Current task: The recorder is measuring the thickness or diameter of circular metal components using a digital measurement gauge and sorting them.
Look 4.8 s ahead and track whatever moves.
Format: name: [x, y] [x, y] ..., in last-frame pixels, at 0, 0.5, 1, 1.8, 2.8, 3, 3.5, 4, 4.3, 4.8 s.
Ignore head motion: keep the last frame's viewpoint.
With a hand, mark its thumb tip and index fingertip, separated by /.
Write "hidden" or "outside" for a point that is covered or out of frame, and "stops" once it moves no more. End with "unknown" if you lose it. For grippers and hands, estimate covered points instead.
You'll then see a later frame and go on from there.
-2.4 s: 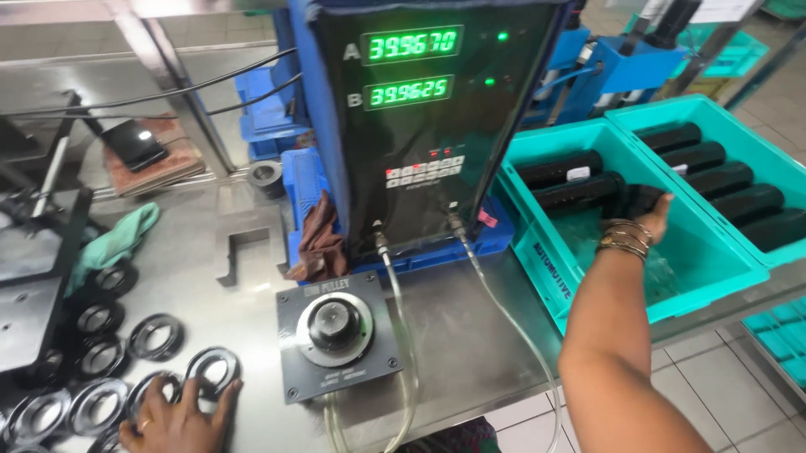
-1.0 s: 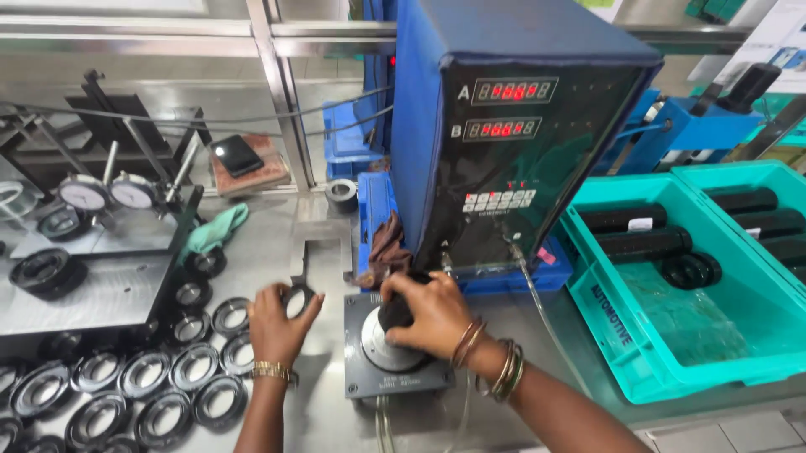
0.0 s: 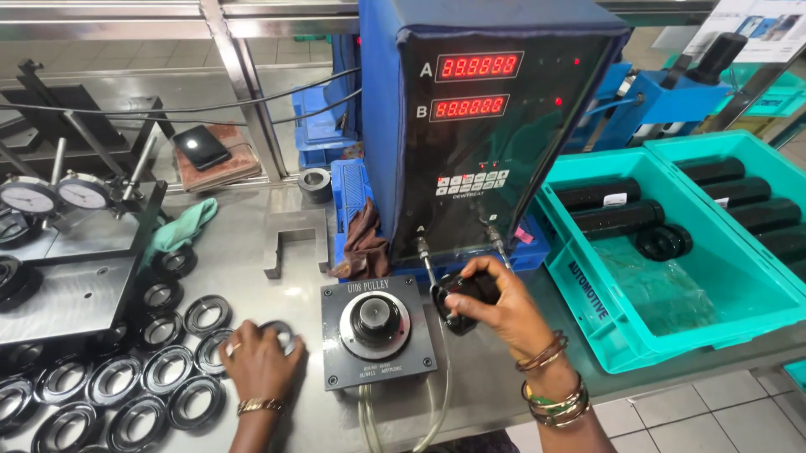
black metal ring: [275, 340] [257, 370] [257, 370] [257, 370] [216, 356] stops
black metal ring: [375, 321] [378, 321] [353, 273] [298, 256] [265, 334] [262, 340] stops
black metal ring: [476, 292] [488, 291] [424, 289] [390, 307] [375, 325] [375, 325] [385, 321] [290, 278] [310, 287] [305, 299]
black metal ring: [463, 299] [474, 299] [431, 288] [408, 297] [470, 288] [474, 287] [454, 287] [371, 317] [369, 323] [378, 323]
black metal ring: [451, 306] [462, 305] hidden hidden [455, 295] [459, 295] [440, 293] [434, 296] [430, 298] [424, 301]
left hand: [309, 336]/[280, 335] [397, 342]/[371, 296] [378, 292]/[341, 265] [306, 282]/[298, 267] [290, 343]/[268, 341] [290, 347]/[272, 337] [406, 339]/[380, 297] [316, 279]/[285, 278] [325, 300]/[312, 291] [325, 305]/[302, 296]
right hand: [451, 300]/[464, 278] [467, 294]/[477, 274] [405, 307]/[415, 280] [384, 312]/[391, 288] [453, 288]/[463, 271] [459, 287]/[467, 271] [443, 288]/[446, 272] [375, 344]/[344, 336] [365, 350]/[355, 335] [418, 312]/[424, 291]

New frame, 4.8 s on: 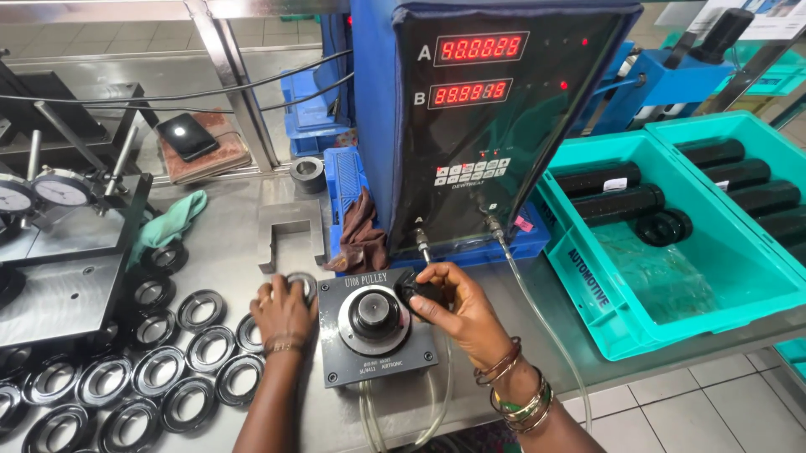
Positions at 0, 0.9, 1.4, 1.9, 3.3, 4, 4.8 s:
black metal ring: [300, 289] [257, 348] stops
black metal ring: [374, 315] [377, 314] [378, 313] [294, 286] [302, 334] stops
black metal ring: [421, 292] [448, 290] [433, 292] [371, 314] [370, 317] [282, 303] [290, 253]
black metal ring: hidden hidden hidden hidden [701, 227] [367, 300] [369, 316]
black metal ring: hidden hidden hidden hidden [718, 226] [605, 245] [404, 279]
left hand: [320, 295]/[297, 287] [399, 341]/[363, 293] [399, 333]/[374, 291] [314, 289]/[288, 288] [387, 341]/[350, 295] [314, 306]/[277, 297] [299, 274]/[293, 264]
right hand: [415, 302]/[421, 281] [442, 274]/[448, 269] [428, 280]/[434, 276] [350, 342]/[352, 314] [744, 210]/[729, 219] [362, 319]/[353, 288] [397, 292]/[403, 266]

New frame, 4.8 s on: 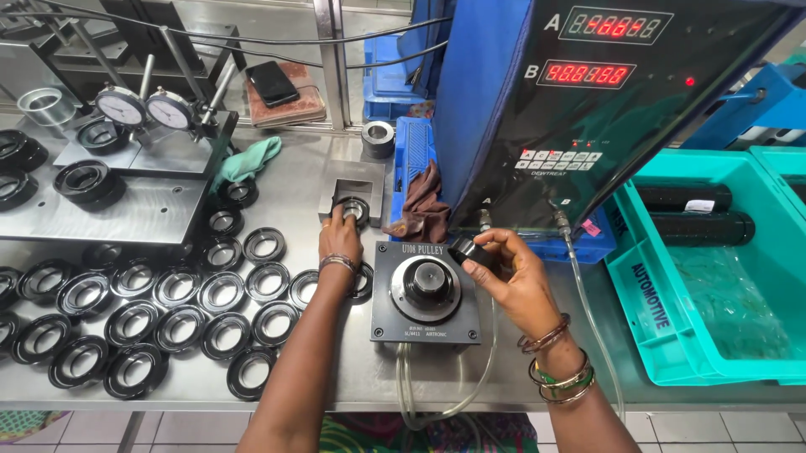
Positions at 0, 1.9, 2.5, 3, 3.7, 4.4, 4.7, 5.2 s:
black metal ring: [222, 293] [222, 293] [222, 293] [214, 311] [207, 309] [28, 357] outside outside
black metal ring: [306, 289] [306, 289] [306, 289] [306, 289] [304, 296] [140, 301] [55, 309] [25, 308]
black metal ring: [353, 211] [338, 258] stops
black metal ring: [476, 255] hidden hidden [582, 268] [560, 285] [573, 279] [558, 281] [540, 273]
black metal ring: [264, 245] [264, 245] [264, 245] [264, 245] [263, 253] [86, 285] outside outside
black metal ring: [222, 253] [222, 253] [222, 253] [222, 253] [221, 263] [38, 309] outside outside
black metal ring: [227, 335] [227, 335] [227, 335] [227, 335] [227, 335] [64, 384] outside outside
black metal ring: [252, 372] [252, 372] [252, 372] [252, 372] [252, 372] [252, 372] [252, 372] [24, 363]
left hand: [358, 233]/[353, 223] [84, 280]/[61, 261] [132, 324]/[103, 311] [274, 278]/[248, 262] [305, 297]/[281, 264] [143, 301]/[115, 283] [82, 307]/[43, 292] [152, 332]/[109, 322]

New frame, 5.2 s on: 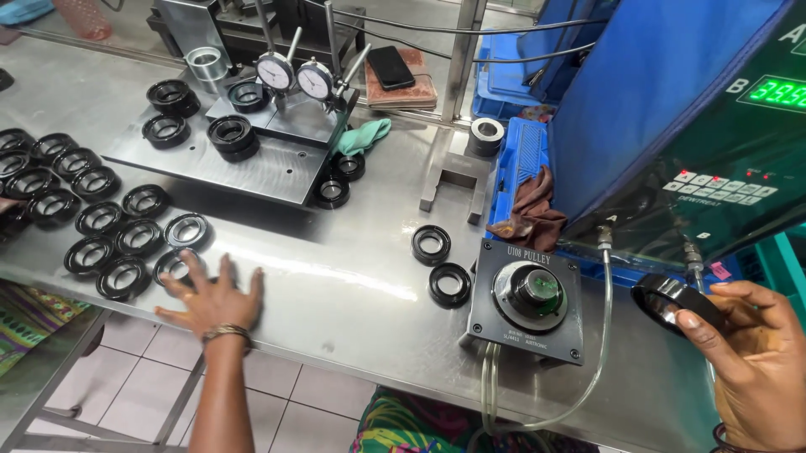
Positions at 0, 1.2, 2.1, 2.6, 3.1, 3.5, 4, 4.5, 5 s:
black metal ring: [450, 284] [450, 284] [314, 308] [228, 280] [218, 250] stops
black metal ring: [431, 244] [436, 247] [324, 267] [235, 242] [215, 220] stops
black metal ring: [531, 294] [531, 294] [531, 294] [531, 294] [531, 294] [535, 301] [549, 250] [447, 230] [461, 201]
black metal ring: [676, 303] [722, 334] [702, 325] [705, 311] [729, 331] [650, 320] [575, 305] [517, 294] [511, 294]
black metal ring: [176, 269] [143, 289] [143, 289] [143, 289] [143, 289] [143, 289] hidden hidden hidden
black metal ring: [346, 165] [394, 192] [297, 245] [200, 229] [172, 215] [177, 217] hidden hidden hidden
black metal ring: [331, 190] [353, 213] [265, 269] hidden hidden hidden hidden hidden hidden
left hand: [260, 271]/[226, 254] [434, 225]/[413, 198] [316, 302]/[317, 267] [228, 274]/[228, 241] [219, 238]/[213, 215] [542, 340]/[522, 276] [575, 268]/[542, 234] [464, 249]/[448, 235] [455, 224]/[450, 214]
right hand: [686, 320]/[715, 301] [734, 348]/[775, 335] [709, 341]/[748, 328] [710, 326]/[741, 309] [730, 347]/[762, 325] [671, 338]/[699, 310] [581, 317]/[599, 300] [564, 304]/[581, 285] [771, 294]/[771, 267]

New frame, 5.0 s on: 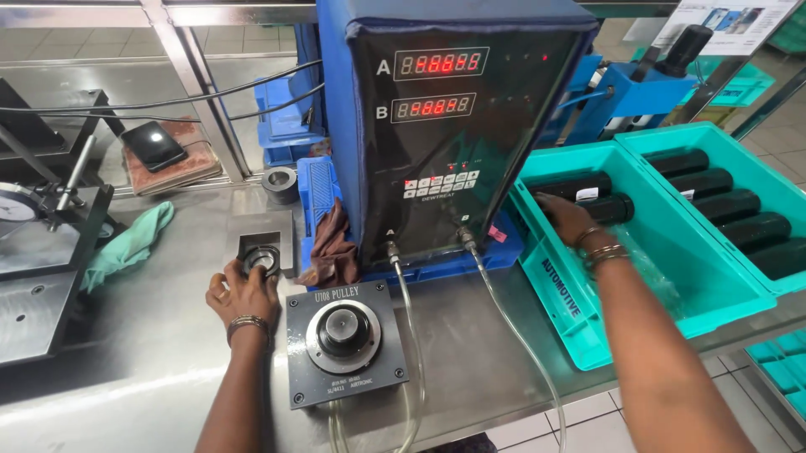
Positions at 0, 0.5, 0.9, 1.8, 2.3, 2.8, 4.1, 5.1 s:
black metal ring: [259, 262] [86, 381] stops
black metal ring: [343, 331] [343, 331] [354, 320] [258, 291] [240, 327] [38, 446] stops
black metal ring: hidden hidden [590, 228] [342, 316] [342, 330] [350, 325] [263, 262] [191, 373]
black metal ring: hidden hidden hidden hidden [416, 295] [442, 287] [345, 336] [351, 316]
black metal ring: hidden hidden hidden hidden [409, 303] [434, 295] [400, 300] [461, 285]
left hand: [273, 282]/[266, 273] [250, 346]/[230, 335] [384, 337]/[346, 292] [293, 299]/[276, 292] [281, 325]/[258, 324] [377, 347]/[344, 298] [280, 283]/[268, 278] [384, 339]/[344, 285]
right hand: [543, 224]/[535, 204] [550, 241]/[550, 224] [585, 215]/[585, 206] [331, 352]/[305, 332] [397, 300]/[405, 273] [427, 293]/[436, 270] [377, 312]/[382, 289] [456, 286]/[466, 266]

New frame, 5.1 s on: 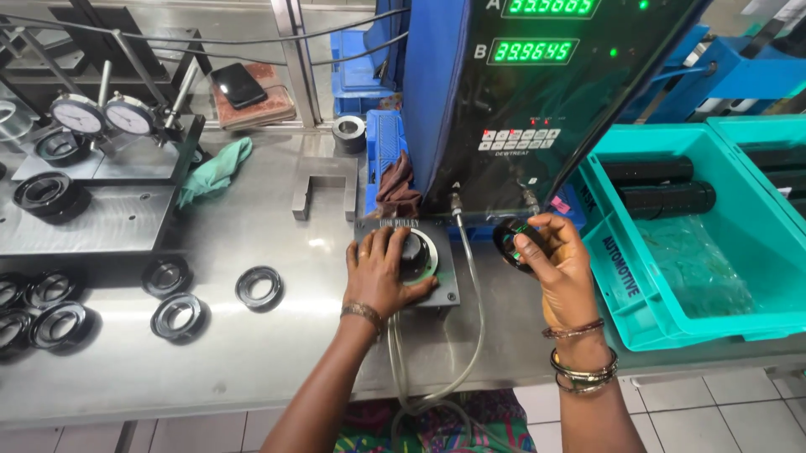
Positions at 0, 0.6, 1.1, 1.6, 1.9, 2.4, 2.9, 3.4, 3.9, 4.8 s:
black metal ring: [259, 288] [259, 288] [259, 288] [259, 288] [259, 288] [181, 310] [172, 321] stops
black metal ring: [409, 255] [412, 249] [311, 219] [322, 210] [323, 211] [213, 272] [204, 279] stops
black metal ring: [519, 244] [488, 242] [399, 244] [401, 255] [401, 255] [401, 255] [408, 251] [406, 227] [317, 243] [247, 268]
black metal ring: hidden hidden hidden hidden hidden [642, 205] [644, 220] [629, 189] [405, 242] [406, 249]
black metal ring: hidden hidden hidden hidden hidden hidden hidden [656, 182] [414, 227] [499, 241]
left hand: [435, 284]/[404, 228] [432, 271]/[417, 217] [339, 220]/[310, 210] [342, 227]/[330, 217] [342, 220]/[325, 217] [262, 270]/[237, 267] [425, 270]/[405, 224] [425, 243]/[398, 210] [341, 250]/[319, 243] [362, 252]/[347, 225]
right hand: [520, 240]/[532, 221] [473, 239]/[482, 223] [380, 255]/[391, 241] [490, 219]/[494, 208] [650, 191]/[640, 171] [624, 214]/[648, 189] [623, 220]/[634, 209] [635, 187]/[652, 168] [400, 262]/[381, 244] [495, 233]/[511, 225]

